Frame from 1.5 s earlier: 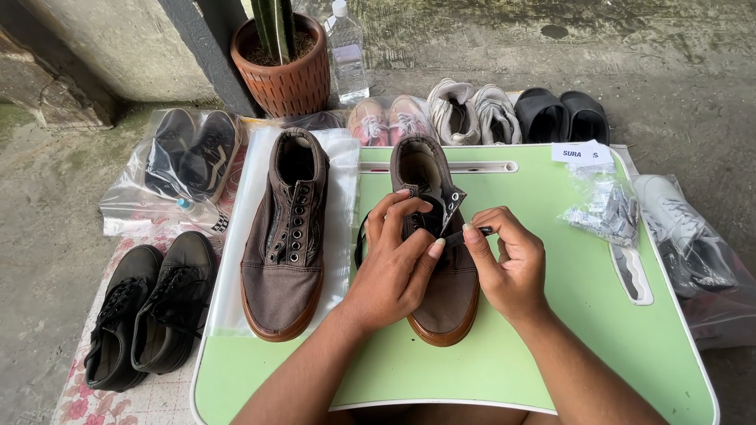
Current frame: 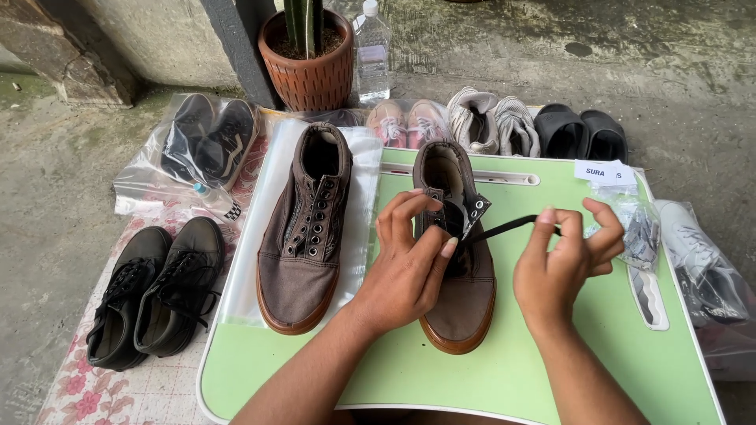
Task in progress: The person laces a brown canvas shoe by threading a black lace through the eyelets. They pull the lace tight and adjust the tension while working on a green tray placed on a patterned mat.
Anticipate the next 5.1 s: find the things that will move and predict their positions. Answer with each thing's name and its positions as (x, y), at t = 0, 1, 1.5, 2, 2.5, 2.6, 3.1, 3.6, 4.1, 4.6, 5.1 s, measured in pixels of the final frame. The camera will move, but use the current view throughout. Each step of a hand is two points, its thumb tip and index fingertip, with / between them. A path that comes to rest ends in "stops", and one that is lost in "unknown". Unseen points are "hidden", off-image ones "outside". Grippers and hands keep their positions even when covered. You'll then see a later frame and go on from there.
black shoelace: (496, 230) (472, 247) (482, 244) (497, 254) (480, 233) (478, 226) (458, 247) (490, 251) (483, 303) (466, 241) (466, 237)
left hand: (449, 245)/(438, 251) (463, 254)/(451, 258) (465, 259)/(464, 258) (467, 254)/(472, 245) (430, 244)/(454, 216) (430, 244)/(452, 215) (469, 258)/(467, 214) (465, 267)/(456, 260) (433, 257)/(460, 251) (436, 265)/(412, 254) (318, 246)/(314, 249)
right hand: (552, 217)/(544, 229) (487, 251)/(478, 260) (499, 253)/(476, 235) (539, 249)/(517, 272) (524, 218)/(501, 245) (515, 202)/(503, 242) (473, 230)/(459, 251) (562, 239)/(539, 233) (494, 271)/(494, 249) (534, 236)/(529, 242) (643, 215)/(615, 208)

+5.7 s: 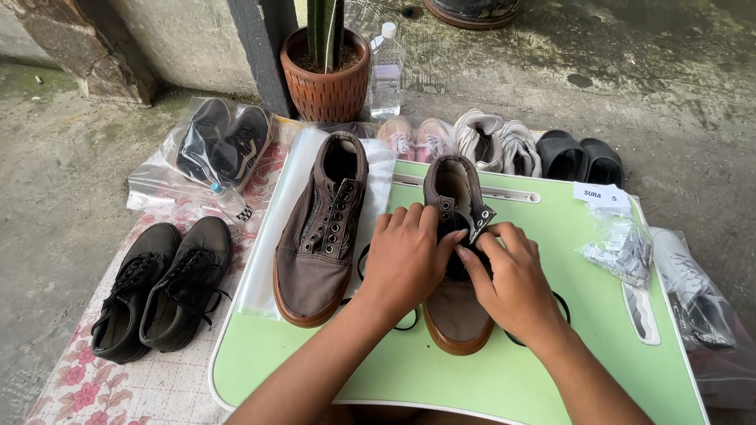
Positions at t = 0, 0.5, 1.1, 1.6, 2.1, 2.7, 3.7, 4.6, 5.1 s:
black shoelace: (459, 250) (485, 243) (470, 255) (468, 267) (467, 271) (464, 263) (463, 264) (457, 276) (459, 269)
left hand: (458, 237)/(432, 232) (456, 253)/(425, 282) (453, 263)/(433, 276) (469, 284)/(434, 285) (464, 264)/(446, 270) (459, 257)/(445, 265) (441, 239)/(426, 258) (465, 258)/(449, 270) (459, 254)/(443, 264)
right hand: (464, 252)/(479, 256) (562, 236)/(557, 267) (484, 252)/(491, 260) (515, 266)/(510, 279) (478, 302)/(473, 302) (472, 259)/(460, 243) (490, 250)/(483, 246) (478, 268)/(467, 261) (485, 257)/(482, 229)

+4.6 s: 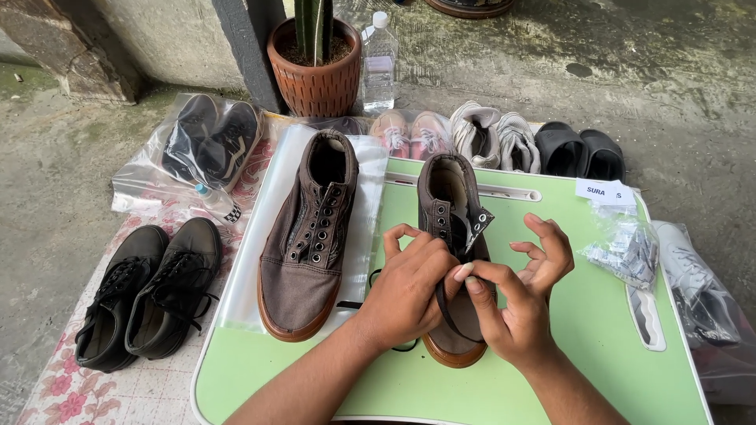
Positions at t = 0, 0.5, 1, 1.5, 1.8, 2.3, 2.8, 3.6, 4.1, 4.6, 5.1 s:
black shoelace: (454, 283) (455, 277) (465, 249) (458, 267) (457, 268) (462, 267) (470, 263) (468, 248) (467, 268) stops
left hand: (462, 265)/(446, 277) (456, 261)/(439, 271) (431, 240)/(418, 262) (457, 263)/(440, 273) (447, 252)/(430, 264) (459, 271)/(435, 280) (464, 268)/(458, 264) (420, 230)/(418, 230) (447, 253)/(440, 259) (456, 259)/(447, 267) (464, 263)/(467, 245)
right hand: (477, 274)/(465, 267) (484, 263)/(480, 232) (507, 242)/(502, 256) (476, 268)/(467, 270) (494, 251)/(491, 234) (466, 280)/(458, 283) (481, 271)/(463, 273) (526, 266)/(507, 277) (496, 272)/(479, 284) (497, 268)/(481, 281) (485, 268)/(466, 272)

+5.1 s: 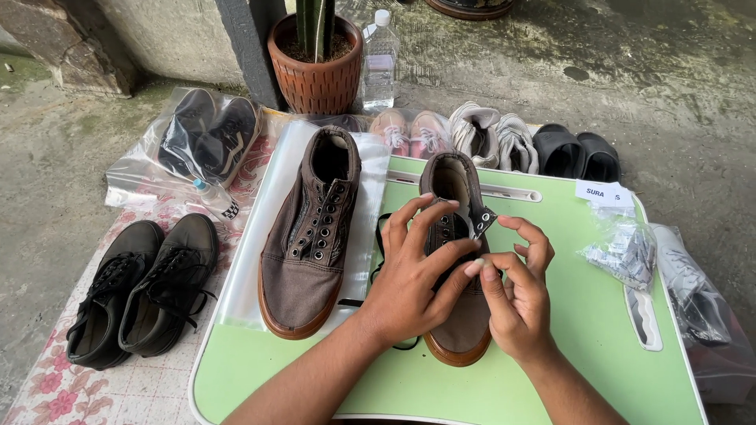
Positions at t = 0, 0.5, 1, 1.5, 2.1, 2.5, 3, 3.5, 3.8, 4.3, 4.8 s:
black shoelace: (476, 263) (471, 261) (458, 268) (462, 264) (450, 262) (451, 261) (470, 270) (471, 270) (470, 267) stops
left hand: (469, 261)/(472, 244) (465, 253)/(462, 245) (445, 243)/(441, 239) (464, 258)/(454, 258) (438, 243)/(434, 245) (442, 242)/(434, 244) (464, 262)/(452, 262) (469, 263)/(456, 262) (468, 262)/(457, 260) (466, 262)/(461, 253) (459, 259)/(465, 248)
right hand: (489, 268)/(469, 272) (485, 265)/(474, 270) (472, 273)/(463, 278) (469, 270)/(462, 277) (457, 265)/(461, 249) (461, 273)/(464, 259) (496, 269)/(486, 282) (486, 276)/(477, 271) (483, 270)/(476, 269) (488, 264)/(486, 243) (498, 255)/(510, 224)

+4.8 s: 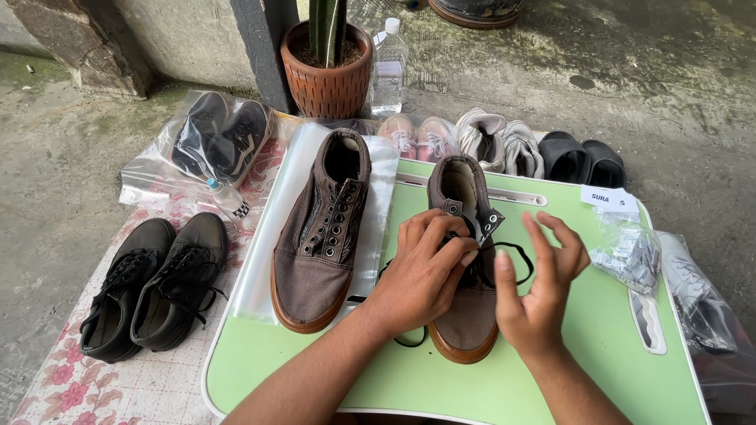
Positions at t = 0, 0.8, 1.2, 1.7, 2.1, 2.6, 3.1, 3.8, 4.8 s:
left hand: (468, 258)/(473, 247) (475, 255)/(471, 258) (476, 260)/(473, 262) (471, 257)/(470, 260) (466, 250)/(461, 258) (461, 246)/(457, 254) (467, 259)/(465, 259) (473, 264)/(470, 249) (481, 269)/(484, 268)
right hand: (505, 255)/(517, 225) (504, 255)/(498, 258) (490, 259)/(484, 256) (492, 256)/(487, 256) (492, 259)/(490, 254) (508, 253)/(498, 253) (488, 273)/(490, 262) (491, 267)/(489, 261) (484, 278)/(490, 275)

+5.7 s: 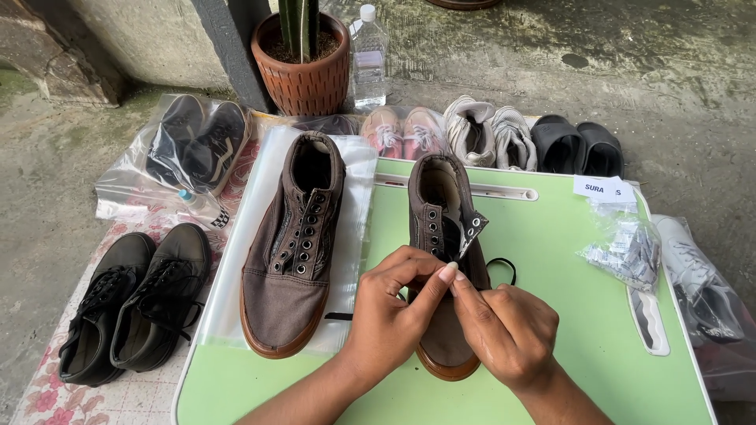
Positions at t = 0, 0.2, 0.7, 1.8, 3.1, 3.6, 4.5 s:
black shoelace: (452, 276) (441, 279) (459, 292) (464, 300) (436, 280) (439, 281) (460, 280)
left hand: (450, 270)/(454, 282) (435, 264)/(440, 273) (457, 280)/(461, 293) (468, 299)/(474, 299) (414, 248)/(411, 246) (425, 253)/(420, 252) (442, 280)/(451, 271)
right hand: (462, 279)/(460, 278) (450, 296)/(451, 279) (477, 283)/(474, 263) (479, 285)/(476, 283) (470, 272)/(475, 253) (468, 269)/(469, 245) (476, 271)/(472, 274)

